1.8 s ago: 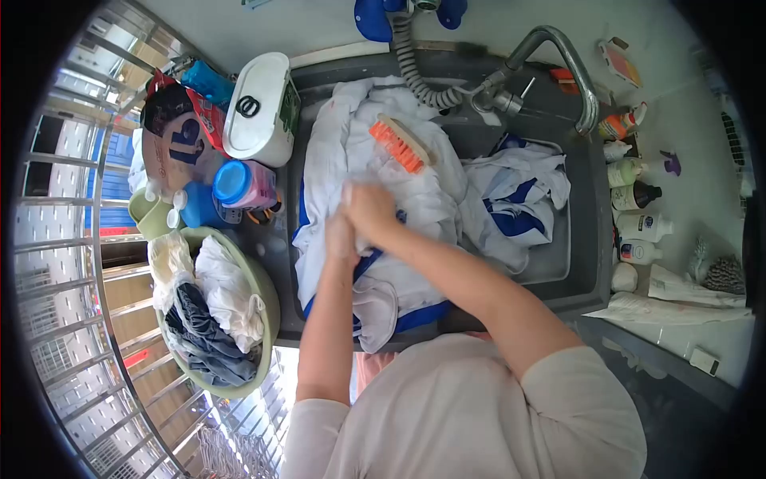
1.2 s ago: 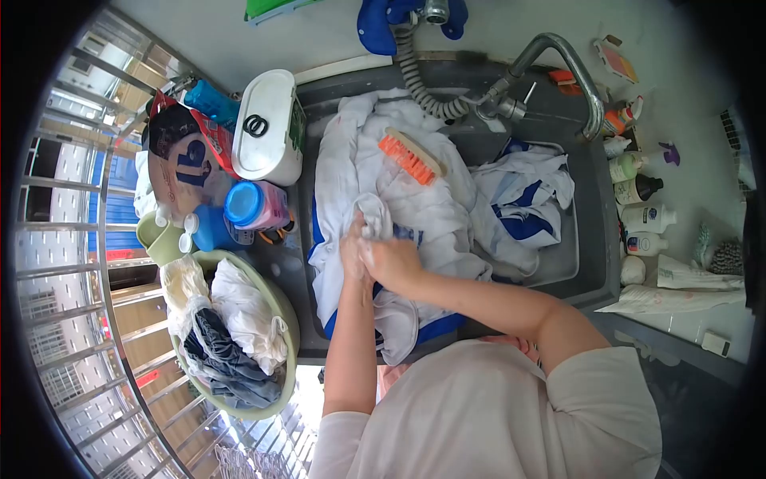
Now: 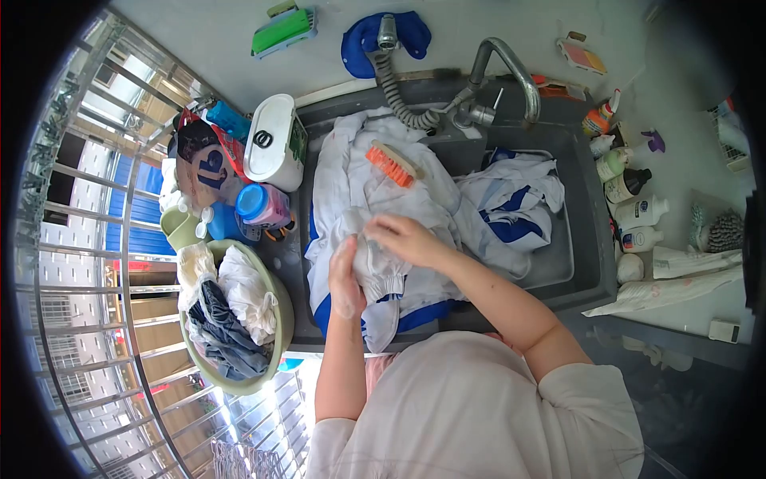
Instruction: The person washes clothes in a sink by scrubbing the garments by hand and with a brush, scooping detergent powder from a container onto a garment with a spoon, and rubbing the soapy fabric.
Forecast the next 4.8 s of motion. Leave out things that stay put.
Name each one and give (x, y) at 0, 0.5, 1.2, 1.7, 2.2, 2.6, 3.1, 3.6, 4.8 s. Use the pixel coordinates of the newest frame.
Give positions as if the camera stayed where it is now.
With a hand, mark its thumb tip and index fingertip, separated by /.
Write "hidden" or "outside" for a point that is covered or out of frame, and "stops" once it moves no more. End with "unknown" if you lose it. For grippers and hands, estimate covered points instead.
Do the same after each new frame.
white jacket with blue trim: (385, 228) (387, 229) (388, 227) (378, 227) (376, 224) (371, 220) (371, 225) (376, 221) (387, 212)
left hand: (343, 239)/(362, 235) (377, 242)/(385, 240) (350, 224)/(370, 221) (349, 218)/(370, 234) (364, 225)/(386, 233) (356, 225)/(372, 238) (313, 235)/(347, 218) (374, 235)/(377, 241) (367, 202)/(382, 219)
right hand: (371, 228)/(367, 230) (373, 233)/(364, 213) (359, 219)/(368, 221) (353, 213)/(373, 226) (363, 201)/(379, 218) (350, 226)/(364, 243) (353, 212)/(355, 234) (368, 242)/(377, 252) (377, 213)/(380, 223)

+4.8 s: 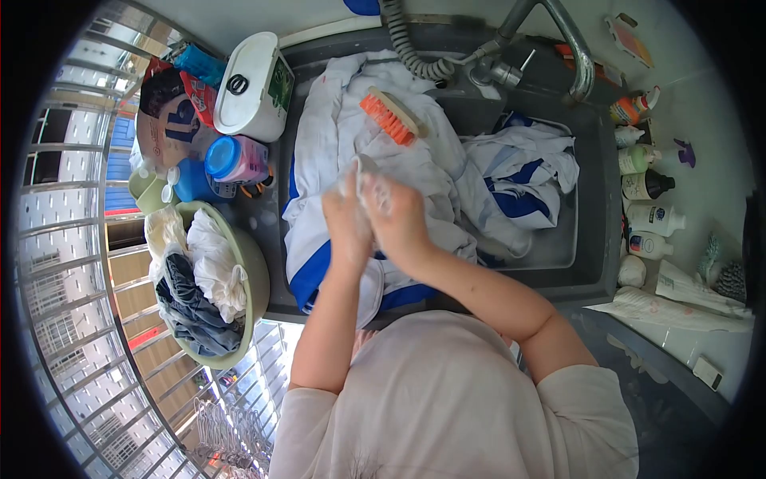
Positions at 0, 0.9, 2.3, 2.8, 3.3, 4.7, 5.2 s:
left hand: (353, 166)/(371, 188) (347, 179)/(367, 191) (349, 187)/(370, 187) (323, 194)/(351, 181) (351, 189)/(373, 198) (366, 203)/(380, 203) (328, 197)/(359, 185)
right hand: (364, 182)/(368, 193) (352, 212)/(373, 227) (366, 177)/(375, 195) (394, 178)/(396, 208) (358, 174)/(366, 187) (361, 196)/(368, 203) (353, 167)/(359, 183)

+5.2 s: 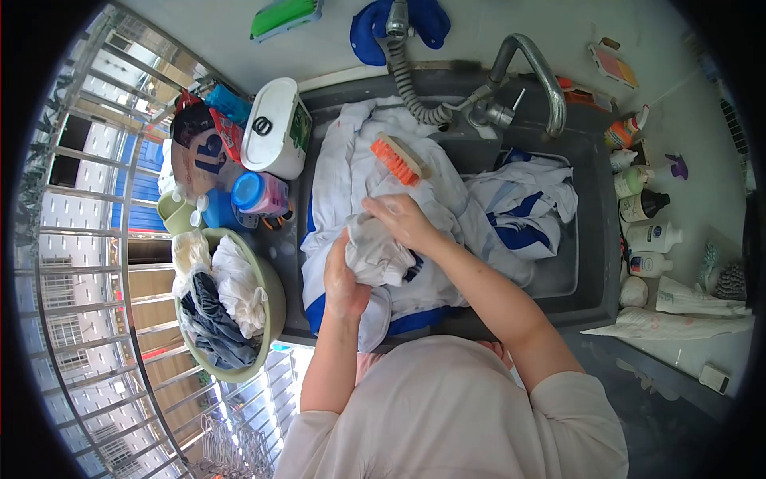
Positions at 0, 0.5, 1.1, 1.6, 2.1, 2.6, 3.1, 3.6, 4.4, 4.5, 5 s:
white jacket with blue trim: (385, 222) (388, 219) (387, 218) (383, 222) (379, 221) (379, 222) (384, 215) (388, 215) (368, 227) (363, 228) (361, 232)
left hand: (342, 231)/(369, 221) (342, 233)/(353, 221) (336, 212)/(351, 210) (342, 212)/(357, 205) (386, 226)/(360, 215) (334, 212)/(364, 198) (347, 220)/(365, 220) (341, 211)/(341, 220) (249, 214)/(220, 229) (222, 222)/(191, 246) (320, 277)/(329, 263)
right hand: (364, 205)/(369, 219) (392, 207)/(396, 201) (330, 231)/(340, 237) (377, 182)/(385, 183) (392, 202)/(398, 196) (415, 180)/(392, 183) (346, 226)/(365, 237) (333, 217)/(346, 228) (359, 234)/(367, 208) (351, 237)/(358, 210) (365, 212)/(359, 189)

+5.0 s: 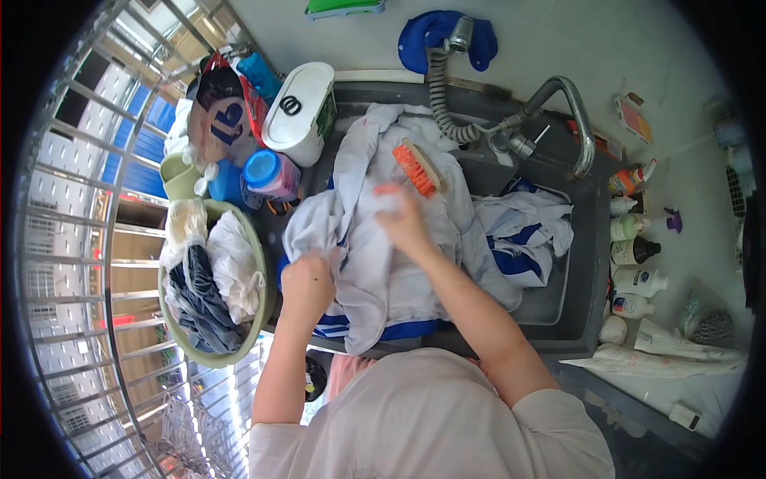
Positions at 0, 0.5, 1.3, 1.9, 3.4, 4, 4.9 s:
scrub brush with orange bristles: (419, 168) (419, 168) (419, 168) (419, 168) (419, 168) (419, 168) (448, 170)
left hand: (324, 271)/(335, 259) (374, 290)/(358, 231) (338, 240)/(345, 209) (335, 229)/(348, 205) (339, 222)/(346, 197) (338, 220)/(340, 190) (374, 264)/(394, 248)
right hand: (381, 214)/(379, 190) (372, 250)/(374, 216) (357, 268)/(342, 244) (358, 318)/(341, 294) (359, 190)/(360, 160) (357, 229)/(356, 203) (448, 173)/(463, 149)

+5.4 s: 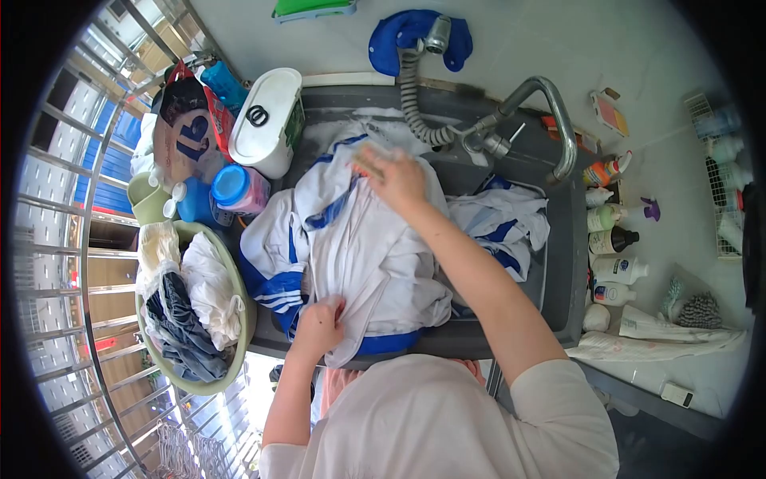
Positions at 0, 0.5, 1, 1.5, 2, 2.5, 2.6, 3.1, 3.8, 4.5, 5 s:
white jacket with blue trim: (357, 251) (356, 245) (366, 254) (370, 265) (367, 272) (363, 264) (363, 263) (372, 264) (358, 271) stops
scrub brush with orange bristles: (373, 168) (378, 168) (458, 198) (438, 200) (378, 239) (372, 163) (361, 160) (363, 187) stops
left hand: (336, 320)/(338, 309) (326, 219)/(316, 205) (362, 253)/(360, 226) (345, 278)/(365, 242) (324, 299)/(346, 281) (324, 301)/(345, 281) (326, 304)/(343, 284) (366, 249)/(363, 241) (346, 226)/(356, 250) (359, 216)/(368, 239) (359, 215)/(370, 241)
right hand: (369, 173)/(369, 149) (374, 160)/(374, 162) (456, 208)/(469, 176) (429, 207)/(445, 176) (372, 243)/(364, 229) (371, 177)/(361, 155) (361, 171)/(348, 153) (394, 228)/(394, 219) (346, 261)/(358, 261) (360, 228)/(366, 235) (363, 218)/(369, 228)

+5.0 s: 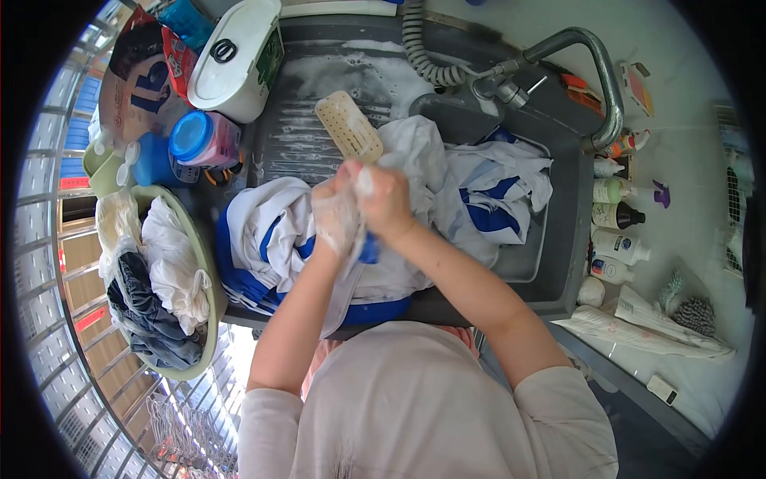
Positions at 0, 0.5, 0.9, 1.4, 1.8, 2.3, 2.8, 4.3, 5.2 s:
white jacket with blue trim: (341, 234) (351, 231) (349, 233) (379, 230) (370, 232) (368, 235) (355, 239) (331, 245) (331, 244)
left hand: (346, 164)/(359, 194) (354, 179)/(370, 202) (339, 196)/(348, 196) (341, 191)/(329, 221) (317, 185)/(296, 198) (373, 221)/(352, 199) (346, 197)/(354, 181) (343, 201)/(337, 183) (345, 189)/(359, 202)
right hand: (351, 167)/(358, 179) (376, 154)/(385, 163) (404, 182)/(412, 179) (489, 174)/(488, 119) (479, 168)/(482, 129) (493, 155)/(502, 138) (371, 206)/(382, 182) (337, 183)/(345, 178) (337, 204)/(345, 205)

